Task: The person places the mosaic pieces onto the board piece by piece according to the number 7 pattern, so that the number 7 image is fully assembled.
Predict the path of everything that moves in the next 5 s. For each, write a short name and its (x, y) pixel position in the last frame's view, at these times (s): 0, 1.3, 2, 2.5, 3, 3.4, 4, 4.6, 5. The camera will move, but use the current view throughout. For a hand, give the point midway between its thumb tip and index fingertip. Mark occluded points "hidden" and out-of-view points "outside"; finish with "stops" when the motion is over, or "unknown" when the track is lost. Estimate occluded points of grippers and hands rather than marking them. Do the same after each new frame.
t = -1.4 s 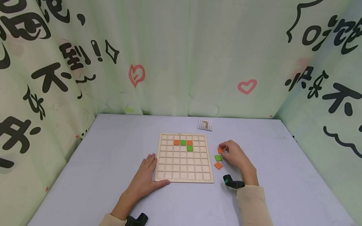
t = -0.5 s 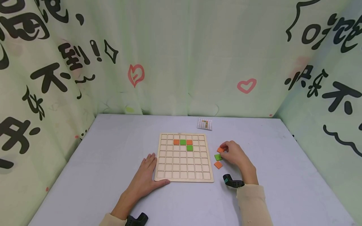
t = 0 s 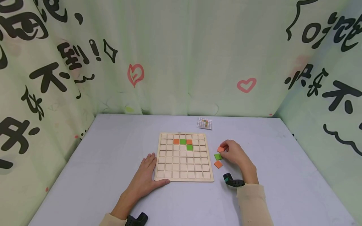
orange square mosaic tile: (221, 149) (218, 148) (215, 147) (213, 147) (209, 147) (206, 148) (201, 149) (196, 150) (194, 151)
right hand: (225, 149) (224, 147) (220, 146) (218, 146) (214, 146) (211, 146) (206, 147) (201, 149) (199, 149)

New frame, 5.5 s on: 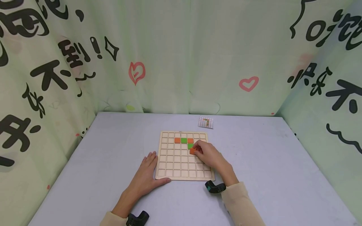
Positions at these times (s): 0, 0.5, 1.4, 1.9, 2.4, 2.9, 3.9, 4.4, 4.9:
right hand: (198, 150) (197, 151) (196, 152) (196, 151) (197, 151) (197, 151) (199, 150) (200, 149) (205, 147)

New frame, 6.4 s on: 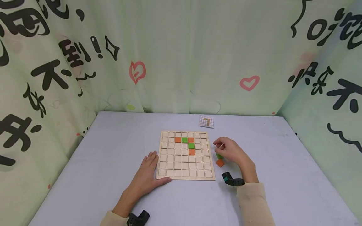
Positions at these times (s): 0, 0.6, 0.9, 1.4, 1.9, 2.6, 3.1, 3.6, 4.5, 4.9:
right hand: (218, 146) (222, 150) (224, 152) (224, 153) (223, 153) (223, 152) (223, 152) (222, 151) (222, 150) (221, 147)

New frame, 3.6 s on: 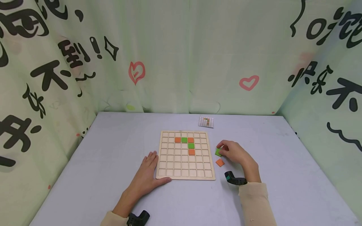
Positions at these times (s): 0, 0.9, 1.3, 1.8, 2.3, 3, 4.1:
green square mosaic tile: (218, 153) (218, 152) (217, 150) (212, 149) (208, 150) (200, 152) (193, 157)
right hand: (222, 150) (222, 150) (221, 147) (217, 146) (212, 147) (204, 150) (197, 154)

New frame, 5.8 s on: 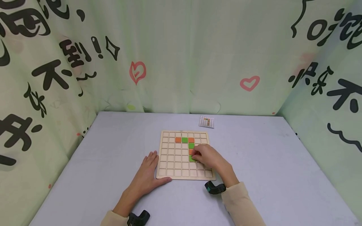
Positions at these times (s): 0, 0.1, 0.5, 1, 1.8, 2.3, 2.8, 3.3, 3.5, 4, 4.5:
right hand: (196, 156) (196, 156) (197, 156) (197, 154) (197, 152) (197, 151) (197, 148) (202, 149) (205, 149) (212, 151) (219, 155)

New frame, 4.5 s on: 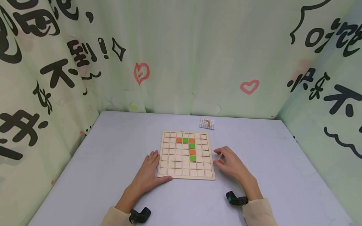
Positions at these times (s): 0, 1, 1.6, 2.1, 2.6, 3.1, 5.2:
orange square mosaic tile: (222, 161) (222, 162) (221, 161) (220, 161) (219, 161) (219, 160) (204, 156)
right hand: (219, 155) (222, 159) (222, 159) (221, 160) (221, 160) (222, 158) (208, 154)

